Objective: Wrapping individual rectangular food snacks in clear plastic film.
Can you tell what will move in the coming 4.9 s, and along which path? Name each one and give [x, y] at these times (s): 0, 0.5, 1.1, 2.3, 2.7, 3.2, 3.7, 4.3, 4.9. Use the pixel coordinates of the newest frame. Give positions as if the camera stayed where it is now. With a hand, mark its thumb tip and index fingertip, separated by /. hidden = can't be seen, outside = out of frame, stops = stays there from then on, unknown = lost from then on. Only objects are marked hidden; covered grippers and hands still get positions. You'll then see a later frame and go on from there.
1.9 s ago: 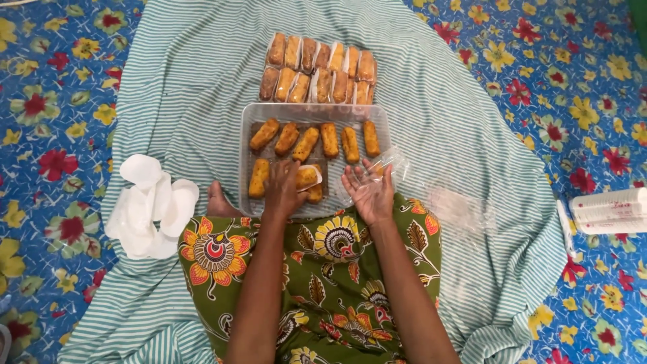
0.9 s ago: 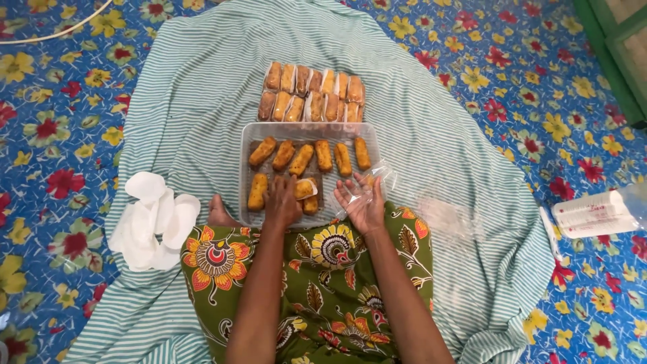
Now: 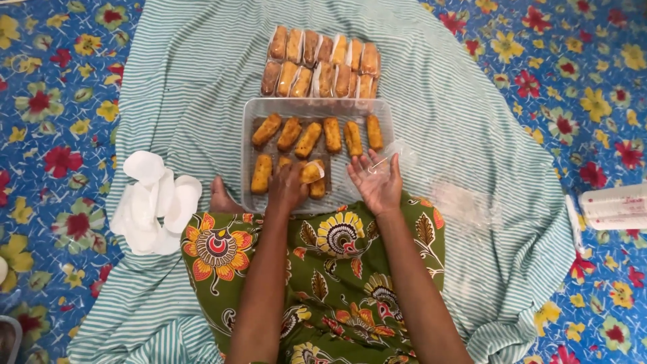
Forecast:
golden snack in white paper liner: [310, 173] [311, 175] [324, 195] [338, 198] [339, 193] [337, 189] [339, 190] stops
clear plastic wrapper: [386, 164] [385, 161] [388, 164] [376, 164] [368, 167] [365, 160] [368, 159] [368, 161] [365, 164]
left hand: [304, 187]/[301, 168] [308, 187]/[304, 171] [324, 209]/[324, 186] [341, 211]/[337, 189] [341, 204]/[337, 185] [339, 197]/[336, 179] [342, 198]/[334, 182] [344, 207]/[332, 188] [343, 201]/[331, 186]
right hand: [398, 154]/[371, 149] [399, 154]/[370, 149] [399, 157]/[371, 153] [388, 159]/[359, 156] [378, 160]/[354, 156] [354, 172]/[345, 164] [350, 178]/[345, 166] [354, 185]/[345, 168] [346, 182]/[342, 167]

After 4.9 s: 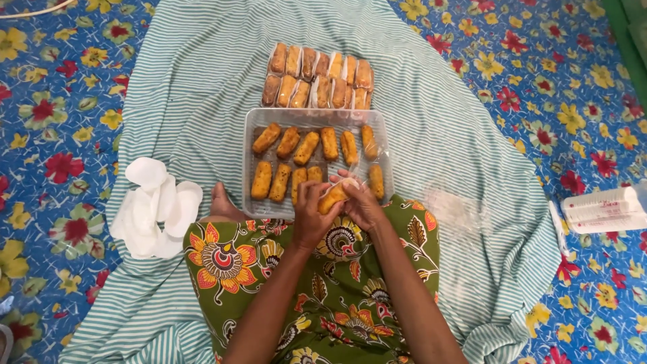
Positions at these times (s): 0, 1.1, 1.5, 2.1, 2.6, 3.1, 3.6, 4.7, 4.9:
golden snack in white paper liner: [336, 196] [340, 191] [346, 185] [342, 179] [345, 180] [348, 179] [351, 176] [343, 168] [342, 168]
clear plastic wrapper: [361, 168] [365, 170] [367, 166] [360, 156] [364, 154] [366, 158] [360, 161] [342, 171] [340, 172]
left hand: [341, 202]/[329, 187] [339, 209]/[330, 193] [342, 205]/[333, 187] [339, 200]/[331, 181] [339, 201]/[330, 184] [342, 199]/[330, 182] [342, 194]/[338, 190] [330, 191]/[319, 197] [327, 192]/[318, 198]
right hand: [343, 184]/[339, 171] [342, 183]/[339, 173] [342, 183]/[339, 182] [347, 167]/[336, 156] [381, 144]/[357, 136] [359, 165]/[357, 150] [359, 164]/[355, 152] [330, 180]/[336, 176] [324, 182]/[330, 176]

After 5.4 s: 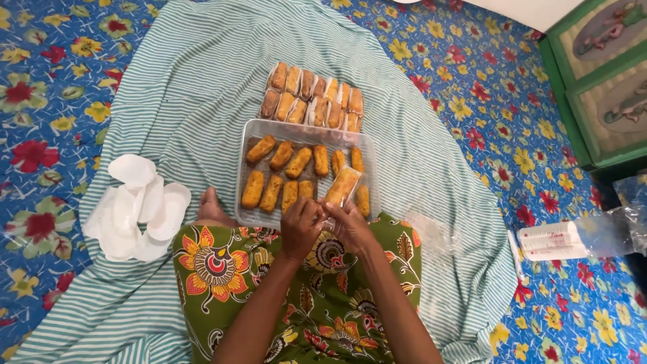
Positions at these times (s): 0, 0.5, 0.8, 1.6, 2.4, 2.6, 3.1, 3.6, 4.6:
golden snack in white paper liner: [342, 187] [345, 187] [350, 187] [325, 224] [315, 215] stops
clear plastic wrapper: [339, 192] [342, 194] [349, 196] [333, 235] [321, 219] stops
left hand: [323, 207]/[317, 218] [332, 214]/[323, 219] [350, 231]/[334, 220] [326, 196]/[325, 201] [309, 192]/[307, 194] [308, 192]/[306, 197] [306, 196]/[305, 200] [304, 196]/[305, 202] [306, 190]/[302, 198]
right hand: [324, 203]/[328, 198] [331, 199]/[337, 197] [336, 198]/[341, 195] [332, 246]/[322, 237] [333, 217]/[327, 207] [333, 218]/[330, 212] [333, 220]/[337, 222] stops

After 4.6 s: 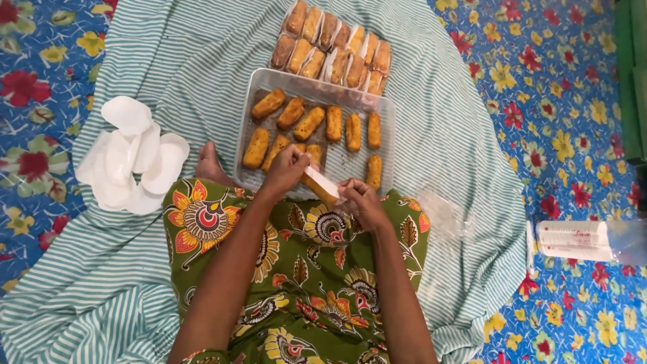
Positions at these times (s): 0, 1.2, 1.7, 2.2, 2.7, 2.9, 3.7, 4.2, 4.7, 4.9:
golden snack in white paper liner: [320, 186] [318, 189] [327, 180] [329, 179] [330, 178] [328, 174] [318, 161] [322, 177] [333, 200] [336, 196]
clear plastic wrapper: [328, 192] [327, 195] [335, 188] [336, 186] [338, 186] [336, 183] [328, 173] [328, 188] [336, 213] [337, 210]
left hand: [311, 156]/[306, 164] [300, 163]/[311, 168] [312, 153]/[309, 163] [328, 193]/[325, 158] [332, 192]/[325, 166] [332, 183]/[325, 159] [323, 171]/[314, 155] [324, 191]/[320, 170] [332, 207]/[335, 181] [331, 196]/[330, 167]
right hand: [338, 191]/[344, 196] [339, 191]/[331, 183] [351, 186]/[342, 175] [353, 188]/[344, 176] [354, 188]/[344, 176] [354, 185]/[345, 177] [366, 177]/[351, 167] [372, 175]/[344, 172] [338, 189]/[325, 172] [341, 186]/[330, 169]

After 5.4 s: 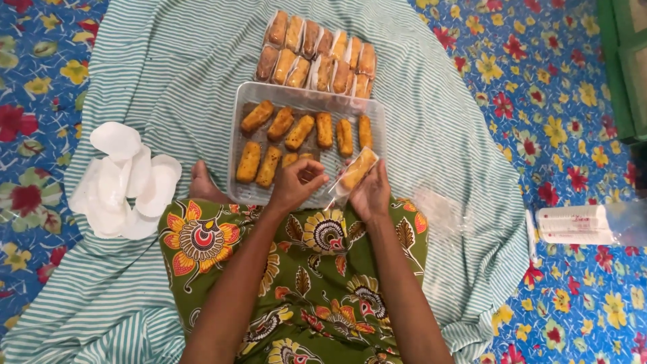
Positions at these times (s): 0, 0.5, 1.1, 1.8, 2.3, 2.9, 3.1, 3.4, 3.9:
left hand: [327, 178]/[323, 167] [330, 190]/[329, 164] [333, 189]/[336, 166] [337, 192]/[337, 182] [341, 190]/[335, 186] [342, 188]/[331, 178] [343, 187]/[331, 180] [343, 191]/[335, 185] [341, 197]/[338, 186]
right hand: [383, 159]/[360, 152] [391, 163]/[369, 154] [371, 177]/[365, 158] [370, 178]/[359, 158] [372, 176]/[352, 158] [370, 175]/[356, 157] [368, 176]/[355, 159] [372, 175]/[354, 159] [373, 177]/[351, 160]

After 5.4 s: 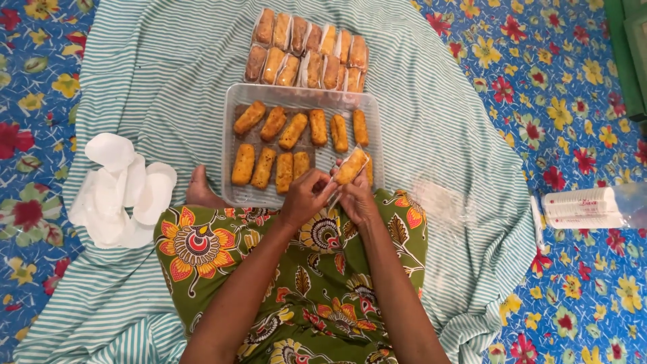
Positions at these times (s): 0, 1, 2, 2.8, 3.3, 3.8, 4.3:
left hand: [336, 184]/[329, 182] [332, 186]/[330, 188] [329, 185]/[336, 185] [327, 198]/[325, 202] [324, 182]/[319, 179] [329, 188]/[328, 189] [322, 186]/[328, 176]

